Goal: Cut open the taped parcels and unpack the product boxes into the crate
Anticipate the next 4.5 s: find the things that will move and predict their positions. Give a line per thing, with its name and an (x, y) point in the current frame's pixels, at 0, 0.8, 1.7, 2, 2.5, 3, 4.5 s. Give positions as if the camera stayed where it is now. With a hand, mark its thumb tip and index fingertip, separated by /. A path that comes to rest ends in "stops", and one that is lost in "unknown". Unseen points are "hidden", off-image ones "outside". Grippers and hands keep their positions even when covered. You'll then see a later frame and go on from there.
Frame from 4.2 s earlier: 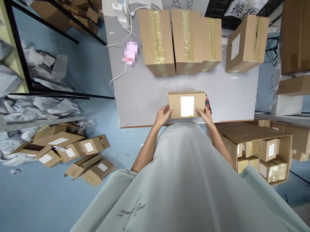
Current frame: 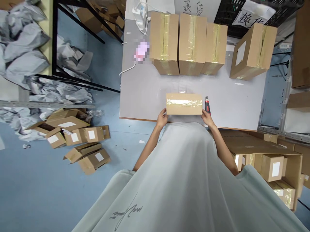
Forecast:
small taped cardboard parcel with white label: (184, 104) (183, 102) (184, 100) (184, 103) (183, 106) (190, 106) (188, 113)
left hand: (169, 114)/(168, 108) (169, 111)/(169, 107) (167, 111)/(168, 108) (167, 105)/(166, 103) (165, 106)/(166, 106) (172, 105)/(174, 109) (175, 105)/(175, 109)

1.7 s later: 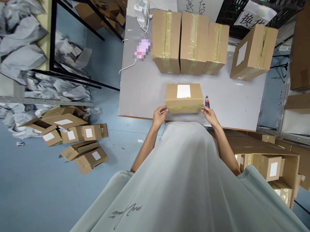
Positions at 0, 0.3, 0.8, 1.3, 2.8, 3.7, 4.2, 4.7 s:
small taped cardboard parcel with white label: (184, 99) (185, 102) (184, 104) (190, 105) (189, 112) (170, 102) (177, 106) (176, 98)
left hand: (167, 110)/(168, 106) (167, 104)/(167, 101) (165, 104)/(166, 105) (173, 103)/(174, 108) (175, 104)/(175, 108) (153, 99)/(155, 99) (160, 98)/(161, 102) (162, 95)/(162, 92)
right hand: (200, 110)/(199, 104) (201, 107)/(200, 100) (198, 106)/(199, 99) (203, 107)/(204, 101) (204, 111)/(207, 107) (180, 104)/(184, 100) (182, 106)/(192, 102) (182, 106)/(183, 103)

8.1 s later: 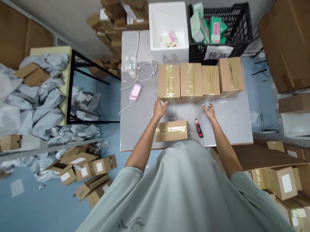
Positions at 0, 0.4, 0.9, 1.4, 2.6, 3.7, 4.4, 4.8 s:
small taped cardboard parcel with white label: (171, 131) (172, 130) (174, 130) (176, 130) (176, 129) (169, 130) (179, 128) (177, 132)
red and black utility knife: (199, 128) (198, 125) (190, 122) (161, 137) (168, 135) (198, 127) (182, 130) (178, 135)
left hand: (168, 101)/(160, 96) (162, 130)/(155, 121) (164, 139)/(161, 125) (165, 140)/(163, 125) (164, 139)/(162, 125) (155, 129)/(152, 126) (167, 129)/(168, 127) (160, 131)/(161, 130)
right hand: (202, 104)/(208, 103) (198, 130)/(201, 126) (192, 121)/(192, 119) (163, 137)/(170, 136) (176, 133)/(178, 134) (196, 125)/(196, 128) (182, 129)/(186, 125) (180, 134)/(185, 128)

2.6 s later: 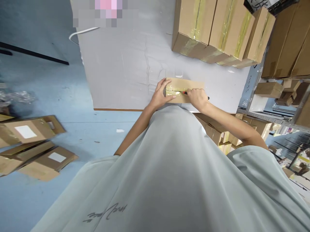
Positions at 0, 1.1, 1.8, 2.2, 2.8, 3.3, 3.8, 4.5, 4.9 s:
small taped cardboard parcel with white label: (185, 90) (176, 90) (186, 90) (190, 93) (191, 92) (192, 93) (191, 94) (190, 95) (189, 92)
red and black utility knife: (190, 93) (210, 92) (209, 90) (208, 94) (183, 101) (182, 101) (180, 101) (183, 107) (207, 100)
left hand: (177, 98)/(171, 81) (166, 83)/(155, 77) (174, 88)/(171, 86) (178, 87)/(175, 86) (177, 89)/(178, 85) (178, 87)/(178, 85) (177, 89)/(180, 86) (176, 88)/(179, 85) (177, 82)/(179, 81)
right hand: (195, 94)/(192, 95) (207, 90)/(202, 94) (206, 90)/(203, 88) (205, 95)/(205, 90) (183, 105)/(183, 95) (182, 105)/(184, 97) (182, 107)/(184, 99) (184, 114)/(183, 106) (205, 104)/(204, 97)

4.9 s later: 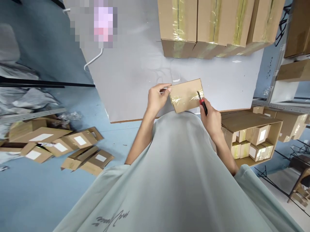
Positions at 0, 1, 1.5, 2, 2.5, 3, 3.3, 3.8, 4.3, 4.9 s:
small taped cardboard parcel with white label: (186, 95) (185, 93) (185, 94) (184, 94) (185, 94) (186, 94) (186, 93) (179, 97) (172, 99) (185, 95)
red and black utility knife: (202, 104) (204, 97) (204, 101) (203, 98) (203, 99) (204, 101) (205, 105) (211, 99) (194, 94) (202, 91)
left hand: (170, 89)/(172, 86) (201, 95)/(199, 90) (202, 94)/(201, 90) (201, 95)/(201, 90) (201, 95)/(201, 90) (200, 95)/(200, 91) (199, 96)/(200, 91) (186, 102)/(182, 91) (158, 107)/(155, 94) (176, 101)/(171, 87)
right hand: (202, 107)/(202, 98) (205, 101)/(205, 92) (205, 104)/(207, 96) (203, 101)/(206, 92) (203, 103)/(207, 93) (205, 105)/(206, 97) (206, 110)/(207, 102) (206, 98)/(205, 101) (191, 95)/(193, 100) (200, 93)/(200, 89)

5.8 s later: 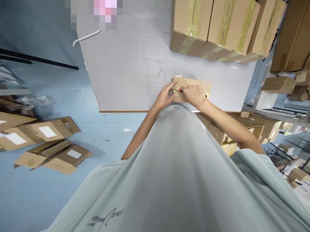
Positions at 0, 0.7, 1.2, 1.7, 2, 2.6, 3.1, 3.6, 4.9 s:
small taped cardboard parcel with white label: (191, 90) (190, 90) (182, 89) (193, 91) (194, 92) (194, 91) stops
red and black utility knife: (185, 91) (221, 95) (205, 97) (210, 92) (210, 94) (191, 100) (185, 100) (183, 100) (212, 106)
left hand: (179, 95)/(176, 82) (179, 93)/(172, 81) (164, 90)/(156, 81) (180, 95)/(177, 79) (181, 96)/(180, 79) (182, 95)/(181, 78) (181, 96)/(182, 79) (179, 96)/(182, 83) (200, 101)/(204, 87)
right hand: (188, 92)/(183, 92) (219, 96)/(218, 96) (201, 92)/(202, 98) (207, 93)/(208, 89) (206, 94)/(206, 90) (190, 101)/(191, 96) (183, 101)/(185, 97) (184, 104)/(185, 103) (212, 108)/(211, 105)

